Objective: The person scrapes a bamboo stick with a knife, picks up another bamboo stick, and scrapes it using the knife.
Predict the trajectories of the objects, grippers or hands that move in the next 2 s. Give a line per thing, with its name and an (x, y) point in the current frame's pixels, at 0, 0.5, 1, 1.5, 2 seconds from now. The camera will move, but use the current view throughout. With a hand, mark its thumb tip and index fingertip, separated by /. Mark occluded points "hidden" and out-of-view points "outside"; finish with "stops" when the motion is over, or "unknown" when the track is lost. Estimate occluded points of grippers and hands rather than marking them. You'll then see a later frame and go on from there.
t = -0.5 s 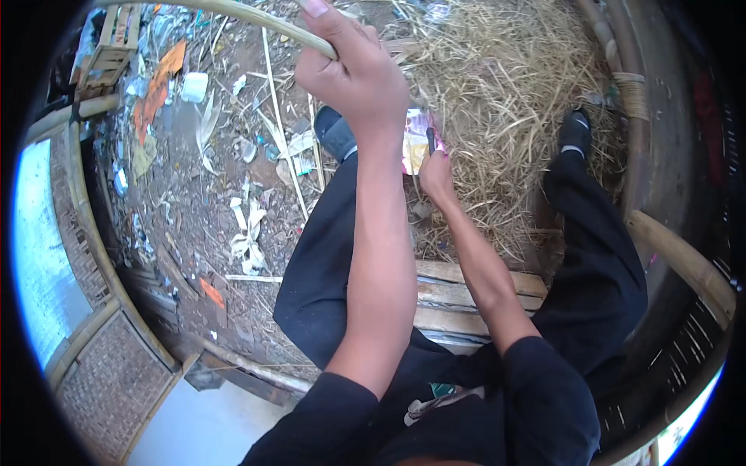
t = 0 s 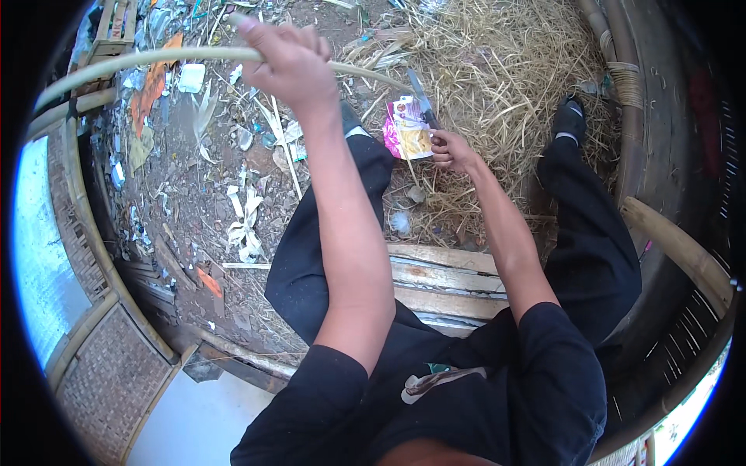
long bamboo stick: (233, 54) (242, 47) (267, 32) (237, 54) (253, 49)
black-handled knife: (423, 103) (448, 38) (428, 135) (428, 113) (494, 17)
left hand: (241, 22)/(286, 58) (243, 21)/(295, 51) (269, 21)/(314, 57) (246, 24)/(290, 60) (267, 24)/(318, 62)
right hand: (432, 129)/(439, 142) (438, 80)/(442, 85) (419, 149)/(424, 150) (439, 134)/(443, 147) (471, 49)/(470, 52)

